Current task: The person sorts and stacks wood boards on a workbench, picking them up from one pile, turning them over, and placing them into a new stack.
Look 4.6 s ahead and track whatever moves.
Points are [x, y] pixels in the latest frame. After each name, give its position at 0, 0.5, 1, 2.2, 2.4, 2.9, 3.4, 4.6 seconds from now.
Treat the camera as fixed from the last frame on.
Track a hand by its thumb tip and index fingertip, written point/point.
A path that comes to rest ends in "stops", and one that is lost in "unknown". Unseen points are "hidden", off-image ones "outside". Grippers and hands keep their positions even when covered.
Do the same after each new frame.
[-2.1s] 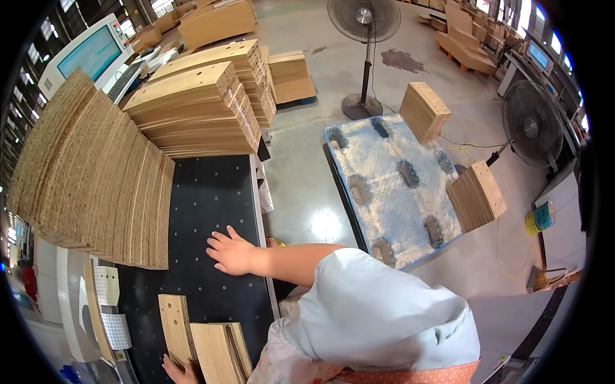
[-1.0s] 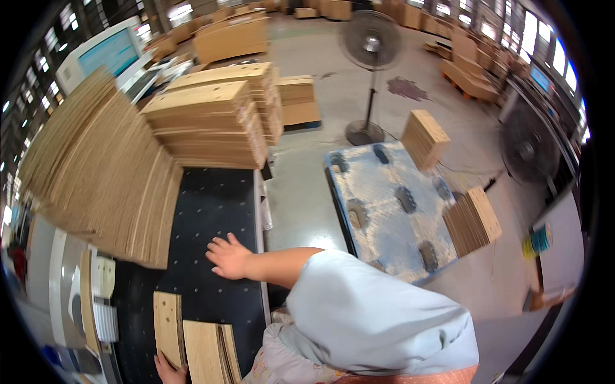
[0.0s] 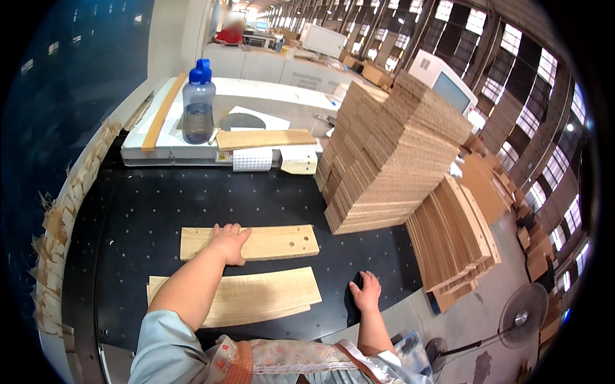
right hand: [350, 284]/[363, 272] [356, 238]/[367, 235] unknown

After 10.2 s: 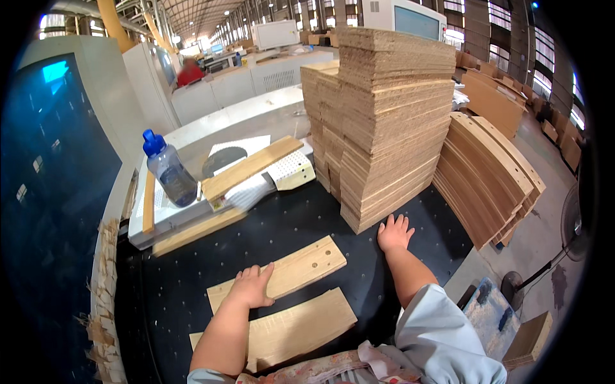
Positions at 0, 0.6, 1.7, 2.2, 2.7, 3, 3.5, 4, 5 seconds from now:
light wood board with drilled holes: [279, 276] [279, 276] [279, 276] [279, 276] [290, 286] [288, 294] stops
light wood board with drilled holes: [199, 230] [233, 215] [244, 222] [265, 236] [282, 259] [275, 265] stops
plain light wood board: [279, 330] [279, 330] [279, 330] [279, 330] [279, 330] [278, 327] [279, 330] [192, 262] [163, 245]
left hand: [272, 302]/[272, 263] [205, 241]/[189, 229] [226, 255]/[209, 235] [236, 269]/[230, 238] [251, 306]/[247, 268] [277, 359]/[273, 312] [275, 359]/[272, 316] [200, 280]/[199, 247] [170, 241]/[163, 246]
right hand: [383, 225]/[394, 215] [388, 227]/[398, 216] [390, 227]/[400, 217] [387, 226]/[398, 216] [383, 223]/[394, 214] [384, 223]/[394, 214] [383, 223]/[394, 214] [391, 225]/[400, 214] [407, 220]/[408, 214]

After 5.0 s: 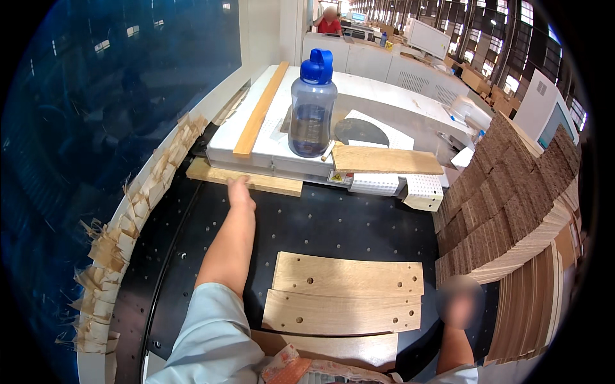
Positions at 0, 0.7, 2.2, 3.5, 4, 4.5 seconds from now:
plain light wood board: [244, 180] [244, 178] [247, 218] stops
left hand: [250, 177]/[235, 175] [263, 181]/[249, 178] [337, 300]/[352, 262] unknown
right hand: [458, 294]/[462, 289] [452, 292]/[455, 285] [446, 286]/[457, 284] unknown

